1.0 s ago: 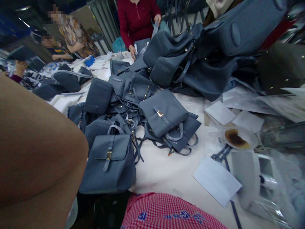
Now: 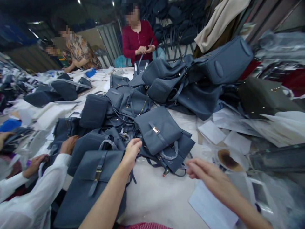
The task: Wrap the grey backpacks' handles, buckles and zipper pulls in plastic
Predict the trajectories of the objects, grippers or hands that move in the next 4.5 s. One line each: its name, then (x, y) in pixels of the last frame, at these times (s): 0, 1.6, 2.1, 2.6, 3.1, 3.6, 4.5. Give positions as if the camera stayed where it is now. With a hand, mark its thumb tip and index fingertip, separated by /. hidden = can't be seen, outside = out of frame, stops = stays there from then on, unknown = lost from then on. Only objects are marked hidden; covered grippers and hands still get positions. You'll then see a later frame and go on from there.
grey backpack with gold buckle: (158, 130) (158, 181) (157, 186) (166, 180) (164, 176) (162, 175) (167, 176)
left hand: (140, 138)/(140, 138) (149, 212)/(167, 219) (160, 213)/outside (169, 215)/outside (148, 216)/(154, 210) (169, 219)/(155, 205) (167, 212)/(158, 204)
right hand: (186, 166)/(184, 168) (165, 168)/(158, 159) (186, 193)/(185, 189) (189, 210)/(178, 192) (179, 198)/(174, 185) (180, 206)/(176, 199) (181, 203)/(175, 190)

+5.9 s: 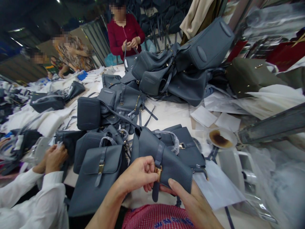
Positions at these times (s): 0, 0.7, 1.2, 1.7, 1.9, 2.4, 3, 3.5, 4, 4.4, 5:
left hand: (160, 178)/(153, 173) (157, 176)/(155, 175) (151, 176)/(153, 182) (148, 173)/(147, 181) (157, 185)/(148, 181) (154, 178)/(154, 180) (151, 174)/(154, 177) (156, 176)/(154, 183) (151, 174)/(153, 182) (158, 179)/(150, 178) (156, 176)/(153, 179)
right hand: (171, 178)/(169, 173) (172, 175)/(169, 172) (167, 178)/(166, 180) (167, 177)/(166, 174) (169, 179)/(168, 175) (172, 179)/(170, 175) (172, 178)/(171, 177) (170, 179)/(169, 178) (170, 179)/(169, 178) (169, 181)/(168, 178) (171, 182)/(171, 179)

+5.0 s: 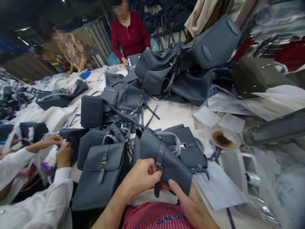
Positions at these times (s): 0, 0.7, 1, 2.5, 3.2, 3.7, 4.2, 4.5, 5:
left hand: (158, 174)/(155, 177) (157, 176)/(156, 178) (156, 179)/(157, 181) (153, 173)/(157, 178) (153, 172)/(157, 178) (152, 167)/(157, 169) (154, 169)/(159, 170) (154, 167)/(157, 173) (150, 163)/(153, 169)
right hand: (173, 180)/(172, 178) (174, 178)/(173, 176) (173, 178)/(172, 177) (168, 180)/(169, 178) (168, 179)/(169, 176) (168, 175)/(168, 175) (169, 175)/(165, 175) (167, 179)/(166, 175) (167, 176)/(165, 177)

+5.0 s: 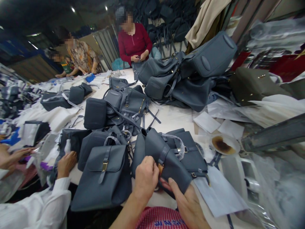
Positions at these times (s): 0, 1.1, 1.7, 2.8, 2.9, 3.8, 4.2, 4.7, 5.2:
grey backpack with gold buckle: (161, 160) (158, 157) (153, 156) (154, 155) (154, 156) (154, 157) (160, 155) (163, 157) (168, 159)
left hand: (152, 165)/(155, 170) (127, 210)/(138, 192) (148, 169)/(151, 156) (152, 157)/(155, 160) (153, 155)/(155, 157) (158, 182)/(166, 166) (161, 165)/(167, 154) (170, 173)/(180, 156) (193, 190)/(194, 192)
right hand: (168, 177)/(165, 179) (189, 144)/(181, 138) (165, 155)/(169, 154) (163, 150)/(163, 144) (163, 151)/(163, 145) unknown

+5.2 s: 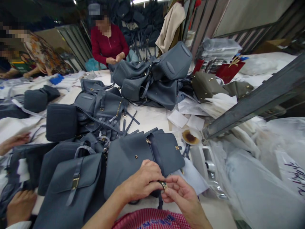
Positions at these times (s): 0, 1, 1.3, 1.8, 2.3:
right hand: (166, 187)/(166, 184) (173, 185)/(174, 188) (168, 186)/(167, 187) (171, 184)/(172, 193) (173, 183)/(173, 191)

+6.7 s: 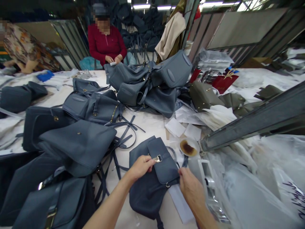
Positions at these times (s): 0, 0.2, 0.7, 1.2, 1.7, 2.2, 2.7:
grey backpack with gold buckle: (152, 176) (152, 175) (147, 190) (147, 198) (147, 196) (148, 191) (148, 191)
left hand: (156, 161)/(151, 169) (146, 169)/(143, 183) (131, 217)/outside (129, 217)/(135, 222) (133, 215)/(137, 224) (127, 211)/(131, 223) outside
right hand: (181, 175)/(178, 177) (182, 192)/(180, 199) (156, 196)/(155, 181) (157, 208)/(155, 190) (157, 209)/(155, 197) (159, 197)/(156, 184) (158, 202)/(156, 189)

